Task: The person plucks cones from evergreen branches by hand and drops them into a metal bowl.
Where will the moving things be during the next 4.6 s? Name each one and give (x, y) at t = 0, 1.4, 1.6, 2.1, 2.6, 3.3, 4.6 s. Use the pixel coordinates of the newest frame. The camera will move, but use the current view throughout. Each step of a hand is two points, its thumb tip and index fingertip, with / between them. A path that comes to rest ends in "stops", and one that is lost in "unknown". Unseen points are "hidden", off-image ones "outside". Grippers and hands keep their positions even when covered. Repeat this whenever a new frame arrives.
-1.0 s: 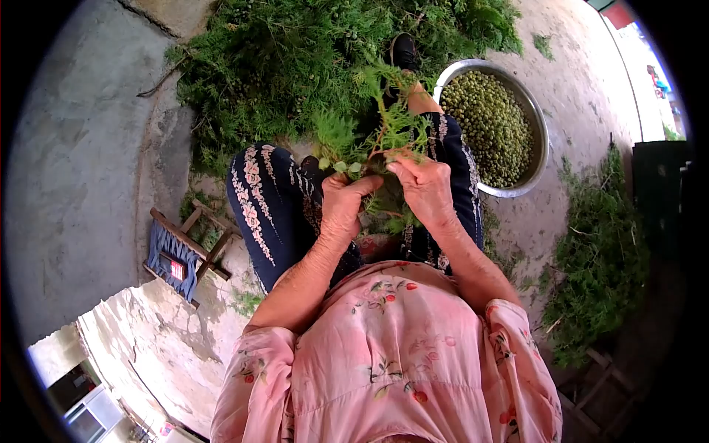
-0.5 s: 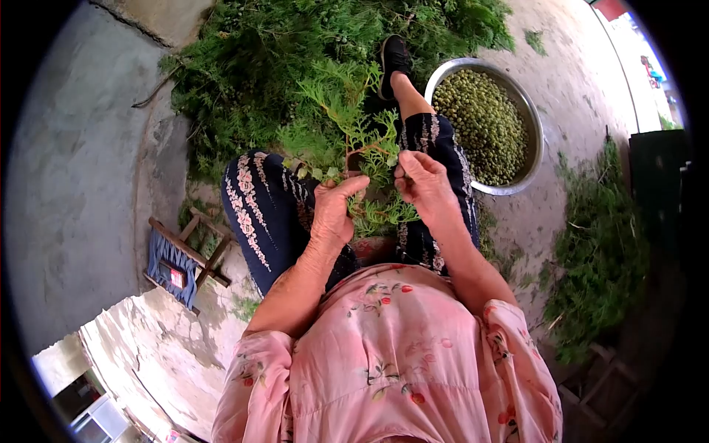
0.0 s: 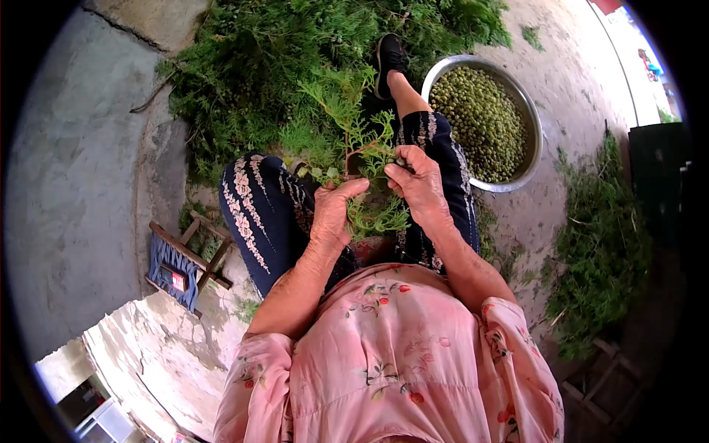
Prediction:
green evergreen branch with brown stem: (348, 154) (334, 153) (337, 149) (361, 152) (372, 161) (374, 176) (379, 177)
handful of small green cones: hidden (431, 156) (431, 152) (502, 134) hidden hidden hidden
left hand: (366, 183)/(364, 178) (350, 180)/(348, 177) (349, 178)/(341, 177) (349, 173)/(349, 172) (365, 182)/(361, 189) (370, 188)/(373, 186) (366, 191)/(369, 191)
right hand: (384, 169)/(389, 158) (436, 138)/(430, 144) (441, 136)/(431, 140) (519, 134)/(504, 131) (371, 176)/(372, 159) (375, 171)/(380, 157) (409, 137)/(401, 134)

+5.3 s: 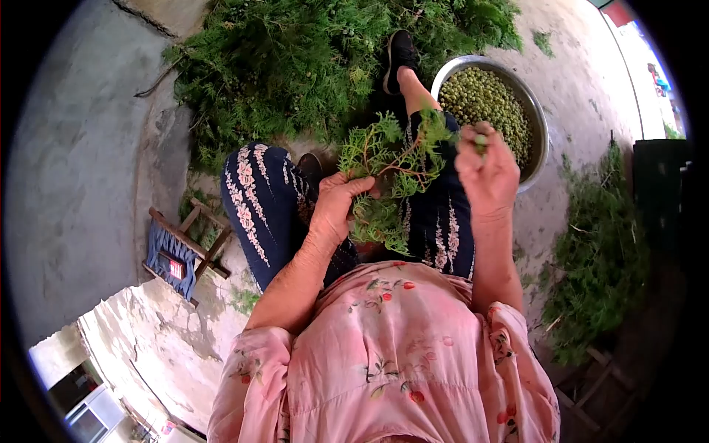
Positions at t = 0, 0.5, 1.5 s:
green evergreen branch with brown stem: (387, 171) (397, 170) (404, 173)
left hand: (372, 179)/(373, 176) (379, 180)/(388, 185) (375, 181)/(381, 177)
right hand: (495, 134)/(485, 127) (399, 177)/(393, 166) (451, 157)/(437, 127)

